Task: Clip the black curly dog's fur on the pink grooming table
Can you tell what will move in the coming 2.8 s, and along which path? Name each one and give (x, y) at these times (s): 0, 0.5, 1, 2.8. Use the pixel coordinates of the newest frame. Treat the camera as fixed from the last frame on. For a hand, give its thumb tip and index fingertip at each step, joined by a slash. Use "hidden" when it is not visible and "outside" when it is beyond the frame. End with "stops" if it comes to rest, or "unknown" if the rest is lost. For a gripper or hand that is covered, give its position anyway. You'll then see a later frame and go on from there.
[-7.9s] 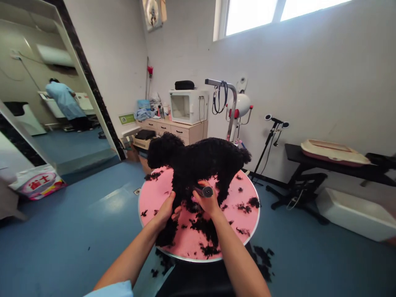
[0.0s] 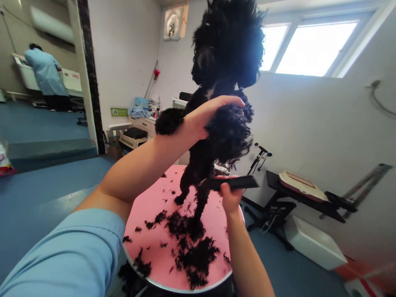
black cordless hair clipper: (231, 183) (230, 176) (231, 166) (229, 190)
right hand: (220, 179)/(222, 175) (220, 171)/(220, 170) (213, 170)/(220, 164) (215, 192)/(219, 186)

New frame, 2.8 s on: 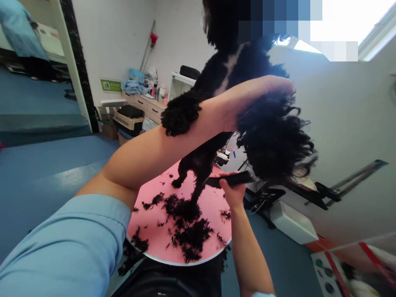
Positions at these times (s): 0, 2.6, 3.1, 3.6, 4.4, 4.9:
black cordless hair clipper: (230, 179) (182, 184) (207, 210) (236, 226) (233, 175) (235, 185)
black curly dog: (226, 103) hidden (210, 117) (178, 161) (201, 152) (202, 150)
right hand: (216, 179)/(220, 174) (185, 191)/(185, 181) (197, 206)/(201, 202) (240, 229)/(237, 223) (224, 176)/(229, 174) (221, 180)/(229, 172)

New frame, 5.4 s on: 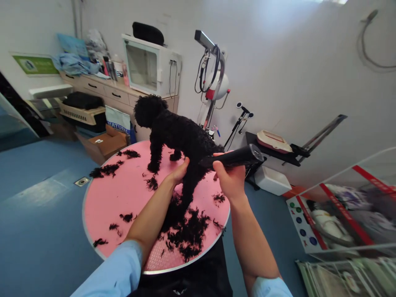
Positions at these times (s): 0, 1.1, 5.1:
black cordless hair clipper: (232, 158) (191, 203) (225, 204)
black curly dog: hidden (182, 134) (183, 151)
right hand: (211, 164)/(212, 159) (182, 212)/(185, 205) (217, 197)/(220, 193)

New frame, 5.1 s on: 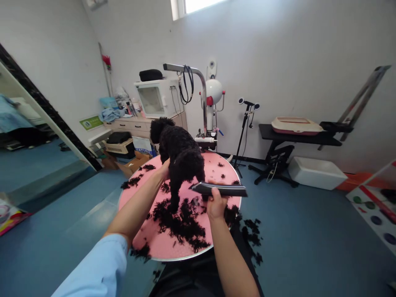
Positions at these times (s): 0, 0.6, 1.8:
black cordless hair clipper: (220, 191) (199, 188) (215, 192)
right hand: (210, 185)/(215, 182) (191, 185)/(199, 180) (204, 189)/(209, 182)

